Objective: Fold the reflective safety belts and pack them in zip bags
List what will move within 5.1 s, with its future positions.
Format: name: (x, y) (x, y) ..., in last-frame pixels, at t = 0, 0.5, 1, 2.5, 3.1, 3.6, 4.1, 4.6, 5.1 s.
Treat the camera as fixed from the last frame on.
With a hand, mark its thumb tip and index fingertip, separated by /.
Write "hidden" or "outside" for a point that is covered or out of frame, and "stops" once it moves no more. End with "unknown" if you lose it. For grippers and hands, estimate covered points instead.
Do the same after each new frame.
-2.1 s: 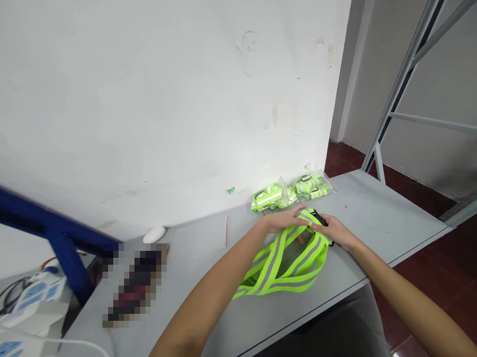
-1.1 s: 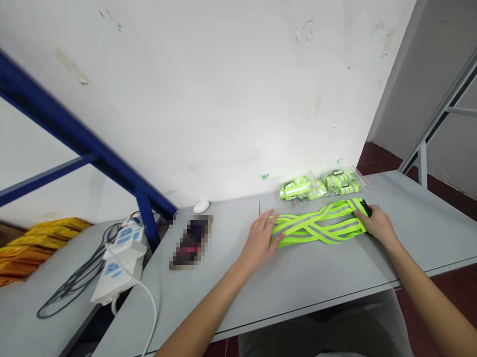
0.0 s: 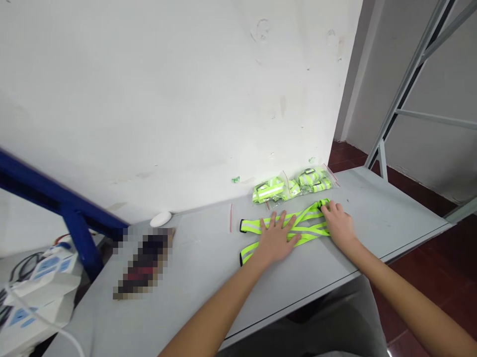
neon yellow reflective safety belt: (297, 228) (281, 231) (285, 229) (283, 230) (278, 238) (279, 237) (276, 238) (265, 240) (266, 235)
left hand: (300, 234)/(295, 216) (325, 218)/(319, 204) (322, 224)/(318, 208) (290, 219)/(285, 207) (282, 212)/(281, 213) (282, 213)/(286, 213) (286, 214)/(291, 213) (292, 218)/(291, 210) (296, 233)/(303, 232)
right hand: (332, 215)/(323, 212) (323, 225)/(317, 223) (325, 222)/(333, 223) (295, 257)/(282, 234) (296, 250)/(289, 234) (292, 239)/(294, 222) (303, 238)/(288, 223) (304, 234)/(294, 216) (302, 235)/(295, 216)

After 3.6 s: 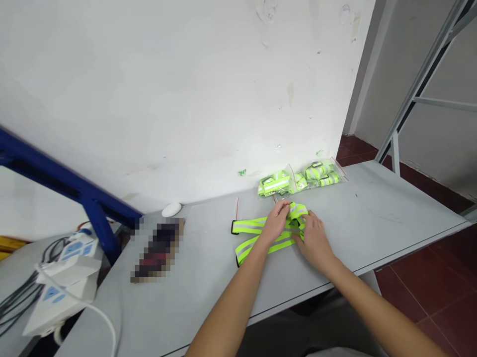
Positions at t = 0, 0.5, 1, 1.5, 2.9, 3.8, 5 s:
neon yellow reflective safety belt: (285, 230) (282, 231) (272, 232) (272, 228) (277, 225) (269, 237) (272, 239)
left hand: (288, 206)/(293, 207) (292, 207)/(298, 206) (298, 211)/(298, 204) (302, 226)/(309, 225) (273, 242)/(281, 227) (280, 267)/(271, 224) (258, 236)/(263, 237)
right hand: (298, 232)/(300, 216) (309, 231)/(294, 216) (310, 228)/(300, 210) (308, 228)/(301, 210) (291, 233)/(294, 222) (290, 245)/(276, 244) (301, 240)/(285, 237)

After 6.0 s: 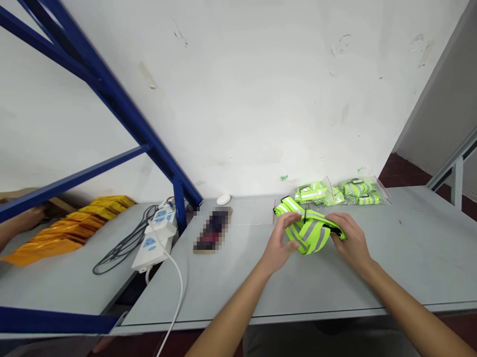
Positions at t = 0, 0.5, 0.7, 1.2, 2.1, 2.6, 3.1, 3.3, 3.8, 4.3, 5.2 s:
neon yellow reflective safety belt: (309, 228) (308, 231) (301, 219) (323, 243) (321, 244) (315, 237) (317, 238) (314, 239) (311, 245) (313, 250) (303, 244)
left hand: (302, 238)/(298, 215) (309, 228)/(311, 211) (316, 238)/(324, 217) (301, 241)/(317, 233) (317, 230)/(324, 228) (338, 280)/(332, 252) (337, 286)/(330, 254) (326, 270)/(323, 259) (312, 254)/(309, 255) (309, 270)/(311, 274) (304, 257)/(304, 246)
right hand: (334, 228)/(325, 219) (318, 244)/(312, 206) (325, 233)/(316, 223) (363, 267)/(346, 265) (325, 267)/(335, 262) (336, 241)/(332, 242) (336, 273)/(328, 258) (328, 265)/(326, 261) (323, 255)/(324, 244) (338, 239)/(328, 247) (321, 255)/(324, 258)

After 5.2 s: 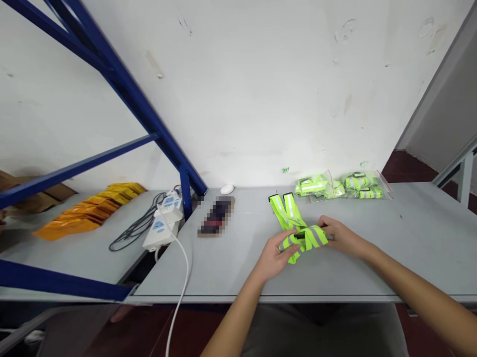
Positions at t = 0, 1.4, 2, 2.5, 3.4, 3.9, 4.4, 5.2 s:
neon yellow reflective safety belt: (300, 233) (302, 235) (301, 237) (299, 237) (296, 237) (292, 226) (301, 233) (310, 235)
left hand: (300, 244)/(300, 234) (310, 264)/(307, 229) (297, 211)/(286, 202) (281, 203)/(277, 201) (290, 239)/(306, 233) (301, 255)/(301, 230) (304, 251)/(303, 241) (307, 243)/(306, 224)
right hand: (316, 244)/(319, 247) (310, 263)/(307, 240) (320, 258)/(311, 246) (319, 258)/(309, 250) unknown

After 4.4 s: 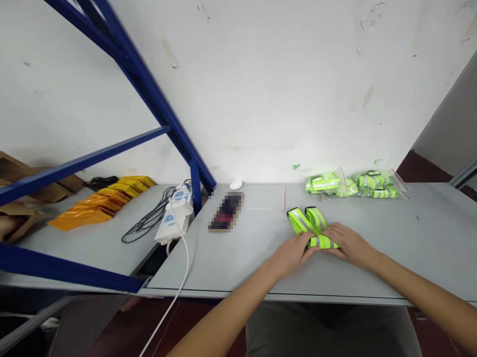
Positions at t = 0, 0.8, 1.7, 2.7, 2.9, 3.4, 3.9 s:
neon yellow reflective safety belt: (315, 230) (324, 233) (317, 221) (320, 222) (324, 218) (315, 218) (311, 220)
left hand: (318, 248)/(317, 238) (321, 241)/(319, 221) (313, 225)/(314, 221) (320, 233)/(320, 214) (325, 226)/(327, 208) (325, 215)/(322, 208) (318, 209)/(312, 208)
right hand: (324, 250)/(320, 239) (327, 248)/(325, 221) (314, 223)/(318, 221) (320, 220)/(316, 209) (331, 199)/(326, 212) (319, 196)/(320, 209) (313, 231)/(309, 205)

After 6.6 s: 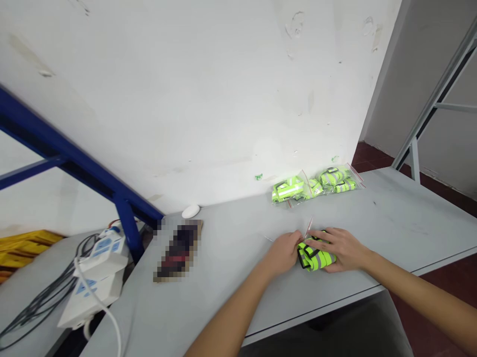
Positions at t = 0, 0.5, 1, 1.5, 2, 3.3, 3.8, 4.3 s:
neon yellow reflective safety belt: (315, 255) (316, 256) (317, 258) (313, 256) (303, 234) (292, 228) (290, 230) (287, 225)
clear zip bag with red seal: (288, 239) (290, 239) (285, 237) (281, 235) (264, 231) (268, 229) stops
left hand: (297, 244)/(301, 249) (305, 239)/(305, 240) (300, 241)/(299, 240) (293, 242)/(292, 243) (288, 241)/(288, 241) (283, 230)/(289, 214) (282, 237)/(289, 218) (277, 231)/(277, 228)
right hand: (324, 263)/(305, 242) (324, 265)/(304, 243) (326, 266)/(306, 245) (321, 265)/(301, 243) (307, 243)/(296, 223) (292, 236)/(292, 217) (294, 239)/(289, 221) (294, 236)/(290, 223)

